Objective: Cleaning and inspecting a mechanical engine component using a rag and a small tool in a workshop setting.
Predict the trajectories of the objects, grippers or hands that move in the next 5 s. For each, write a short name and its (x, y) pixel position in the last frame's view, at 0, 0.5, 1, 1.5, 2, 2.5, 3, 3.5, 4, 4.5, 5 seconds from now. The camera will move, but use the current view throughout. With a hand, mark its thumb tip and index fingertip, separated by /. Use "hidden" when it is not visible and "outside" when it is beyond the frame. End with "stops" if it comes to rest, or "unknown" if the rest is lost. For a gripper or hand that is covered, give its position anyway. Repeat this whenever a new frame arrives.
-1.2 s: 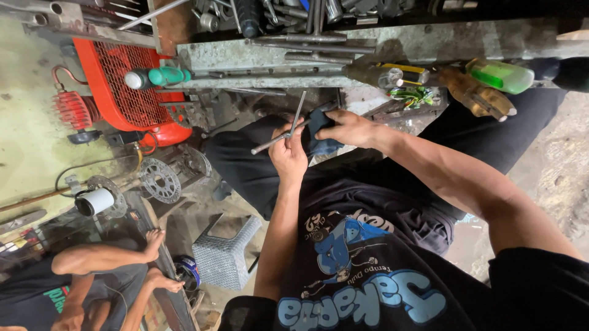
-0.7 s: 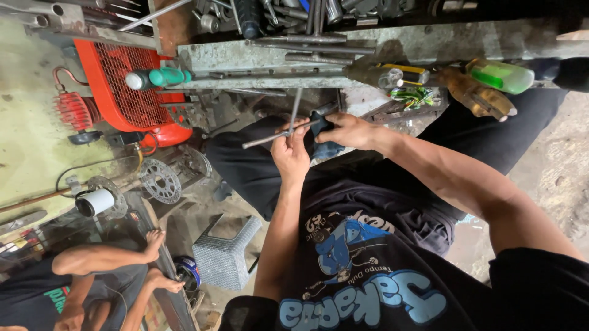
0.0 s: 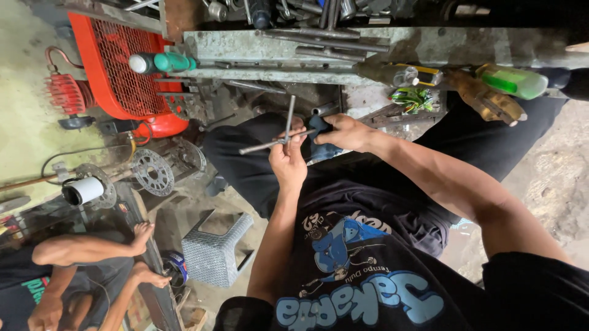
T-shaped metal wrench: (285, 139) (288, 138) (280, 134) (286, 134) (289, 134) (290, 135) (278, 134) (272, 128) (275, 137) (300, 140) (283, 141)
dark blue rag: (319, 137) (320, 136) (318, 135) (319, 141) (321, 140) (322, 142) (316, 123) (318, 129) (320, 146) (321, 145) (327, 129)
left hand: (296, 136)/(296, 130) (298, 136)/(296, 130) (289, 130)/(288, 125) (297, 131)/(295, 126) (299, 131)/(297, 127) (299, 133)/(298, 128) (291, 135)/(291, 132) (284, 129)/(286, 131) (247, 128)/(254, 116) (281, 125)/(291, 128) (259, 127)/(268, 126)
right hand: (317, 142)/(313, 134) (316, 141)/(313, 132) (318, 141)/(316, 129) (319, 145)/(316, 135) (321, 144)/(317, 132) (325, 148)/(321, 127) (320, 134)/(314, 101) (322, 142)/(316, 110) (320, 154)/(316, 124) (317, 148)/(313, 124) (329, 137)/(324, 112)

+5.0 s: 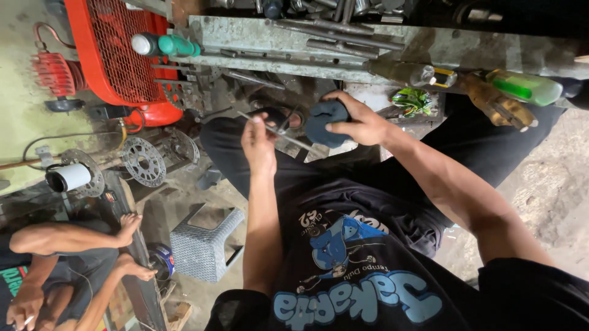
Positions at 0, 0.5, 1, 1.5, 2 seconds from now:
T-shaped metal wrench: (280, 134) (281, 126) (281, 115) (293, 124) (281, 125)
dark blue rag: (326, 123) (325, 141) (312, 136) (319, 132) (315, 127)
left hand: (256, 119)/(265, 118) (263, 112)/(269, 117) (274, 109)/(281, 114) (271, 112)/(276, 112) (259, 115)/(264, 109)
right hand: (328, 132)/(324, 106) (332, 160)/(317, 143) (316, 153)/(300, 135) (322, 128)/(311, 119) (322, 117)/(311, 108)

